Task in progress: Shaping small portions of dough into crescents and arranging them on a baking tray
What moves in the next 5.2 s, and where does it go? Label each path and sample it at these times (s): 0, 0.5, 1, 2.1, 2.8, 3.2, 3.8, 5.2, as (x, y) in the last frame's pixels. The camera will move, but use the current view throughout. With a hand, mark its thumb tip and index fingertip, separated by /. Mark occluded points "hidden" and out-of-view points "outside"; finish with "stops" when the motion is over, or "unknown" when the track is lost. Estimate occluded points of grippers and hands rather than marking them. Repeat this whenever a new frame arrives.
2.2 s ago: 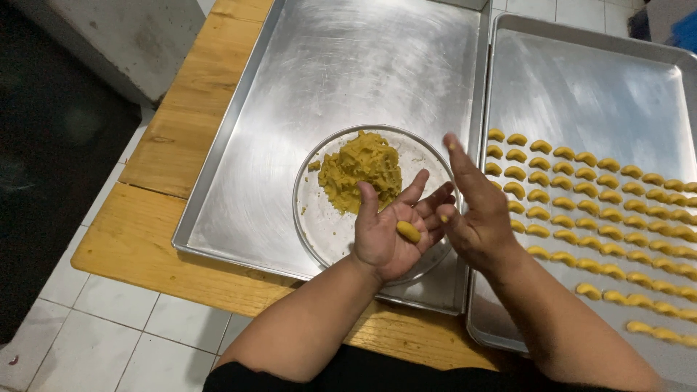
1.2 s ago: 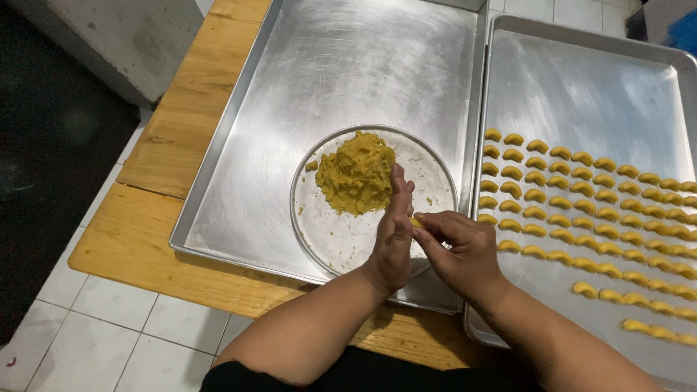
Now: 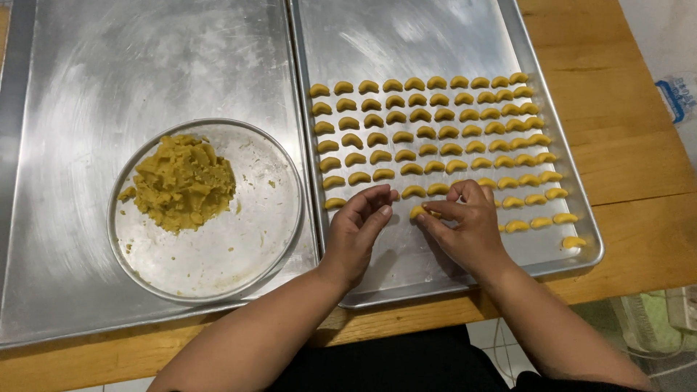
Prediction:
left hand: (391, 210)/(389, 188) (389, 207)/(392, 193) (300, 194)/(299, 172) (141, 191)/(144, 178) (144, 192)/(175, 166) (88, 215)/(161, 171) (64, 220)/(134, 176) (91, 219)/(175, 164)
right hand: (419, 214)/(425, 207) (419, 223)/(424, 209) (377, 214)/(390, 221) (226, 208)/(228, 195) (196, 232)/(168, 238) (103, 327)/(50, 231) (152, 329)/(93, 244) (149, 328)/(105, 227)

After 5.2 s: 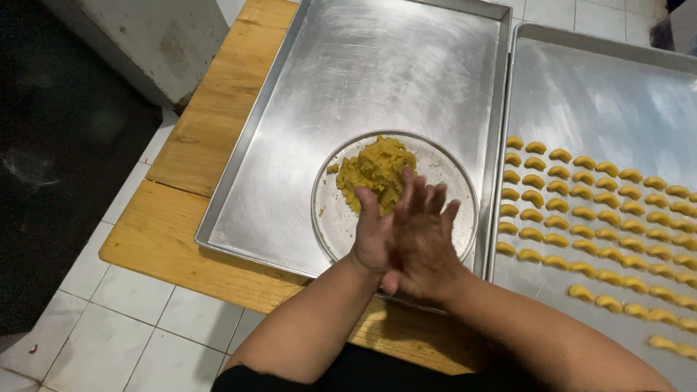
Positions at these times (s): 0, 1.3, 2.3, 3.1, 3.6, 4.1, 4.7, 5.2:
small yellow dough crescent: hidden hidden (407, 234) (518, 278) (579, 278) (550, 282) (547, 283) (562, 282)
left hand: (354, 184)/(426, 164) (361, 222)/(419, 182) (351, 189)/(426, 172) (513, 251)/(514, 217) (549, 248)/(547, 225) (556, 259)/(558, 239) (572, 265)/(571, 256) (586, 264)/(573, 259)
right hand: (383, 293)/(395, 199) (406, 244)/(444, 159) (434, 210)/(442, 158) (525, 281)/(524, 270) (587, 278)/(592, 269) (560, 283)/(563, 279) (559, 293)/(566, 286) (561, 293)/(568, 287)

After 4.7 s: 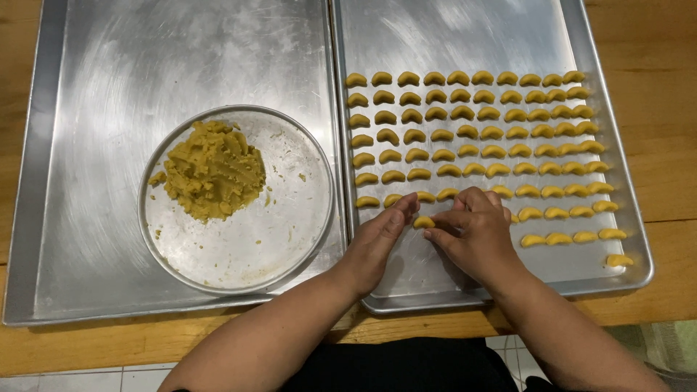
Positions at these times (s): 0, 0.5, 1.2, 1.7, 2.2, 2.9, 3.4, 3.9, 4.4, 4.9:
left hand: (399, 214)/(416, 196) (404, 212)/(419, 199) (293, 201)/(305, 163) (112, 160)/(120, 131) (147, 159)/(151, 136) (165, 160)/(234, 141) (102, 188)/(226, 143) (116, 197)/(221, 151) (87, 251)/(188, 157) (154, 318)/(151, 176)
right hand: (429, 231)/(436, 221) (430, 231)/(436, 223) (383, 226)/(380, 202) (222, 175)/(199, 151) (225, 174)/(221, 172) (221, 211)/(197, 209) (166, 235)/(154, 145) (184, 245)/(170, 135) (196, 256)/(188, 134) (182, 290)/(162, 179)

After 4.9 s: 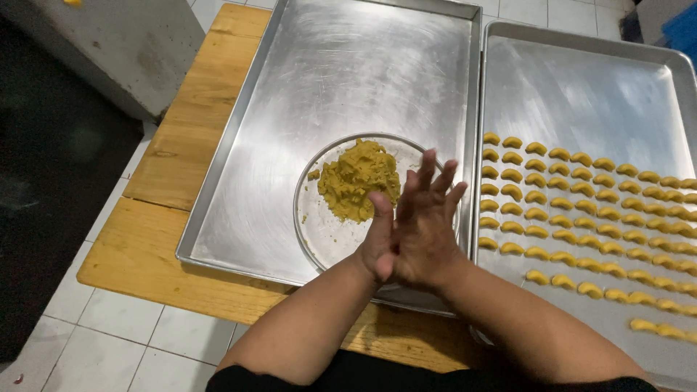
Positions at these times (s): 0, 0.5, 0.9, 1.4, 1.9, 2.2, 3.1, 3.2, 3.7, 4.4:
small yellow dough crescent: hidden (411, 234) hidden hidden hidden (407, 234) (452, 248) (473, 256) (521, 265) (516, 265)
left hand: (374, 284)/(418, 173) (351, 187)/(420, 172) (366, 185)/(419, 170) (361, 231)/(420, 167) (362, 194)/(418, 176) (350, 186)/(432, 174) (433, 228)/(446, 188) (462, 243)/(457, 197) (503, 234)/(504, 198) (498, 235)/(500, 213)
right hand: (383, 270)/(414, 177) (448, 225)/(456, 141) (366, 323)/(373, 228) (380, 300)/(397, 205) (381, 277)/(407, 185) (450, 228)/(461, 133) (450, 253)/(449, 241) (471, 260)/(468, 248) (528, 269)/(534, 260) (520, 271)/(523, 260)

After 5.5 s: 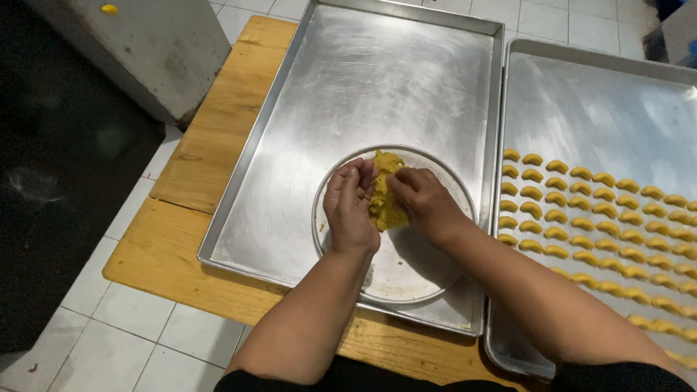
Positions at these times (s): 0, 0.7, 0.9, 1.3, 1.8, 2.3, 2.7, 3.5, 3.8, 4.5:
small yellow dough crescent: hidden (405, 212) (398, 211) (387, 210) (373, 209) hidden hidden hidden hidden hidden
left hand: (352, 172)/(360, 160) (383, 179)/(413, 175) (384, 180)/(407, 177) (345, 162)/(367, 153) (325, 170)/(383, 152) (333, 181)/(406, 172) (356, 276)/(395, 163) (367, 197)/(446, 173) (357, 186)/(433, 176) (372, 205)/(430, 170)
right hand: (396, 196)/(389, 181) (416, 210)/(408, 203) (402, 240)/(398, 234) (394, 204)/(384, 193) (396, 202)/(401, 191) (368, 275)/(352, 185) (376, 262)/(397, 170) (411, 233)/(445, 151) (377, 299)/(400, 196) (392, 281)/(427, 191)

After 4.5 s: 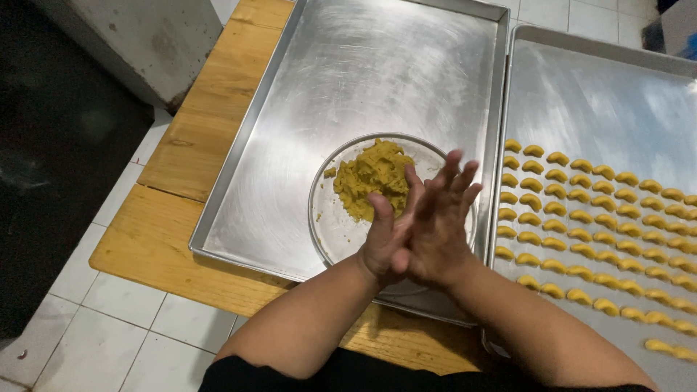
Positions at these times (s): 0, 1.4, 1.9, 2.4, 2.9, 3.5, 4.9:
small yellow dough crescent: hidden (413, 230) (412, 228) (446, 239) (550, 263) (511, 266) hidden
left hand: (373, 191)/(433, 157) (360, 174)/(446, 160) (358, 185)/(407, 158) (436, 222)/(428, 170) (507, 227)/(499, 186) (511, 232)/(499, 197) (356, 146)/(358, 129)
right hand: (393, 269)/(432, 177) (446, 221)/(460, 131) (414, 232)/(415, 222) (436, 238)/(433, 234) (549, 269)/(558, 254) (514, 271)/(519, 257) (409, 192)/(400, 168)

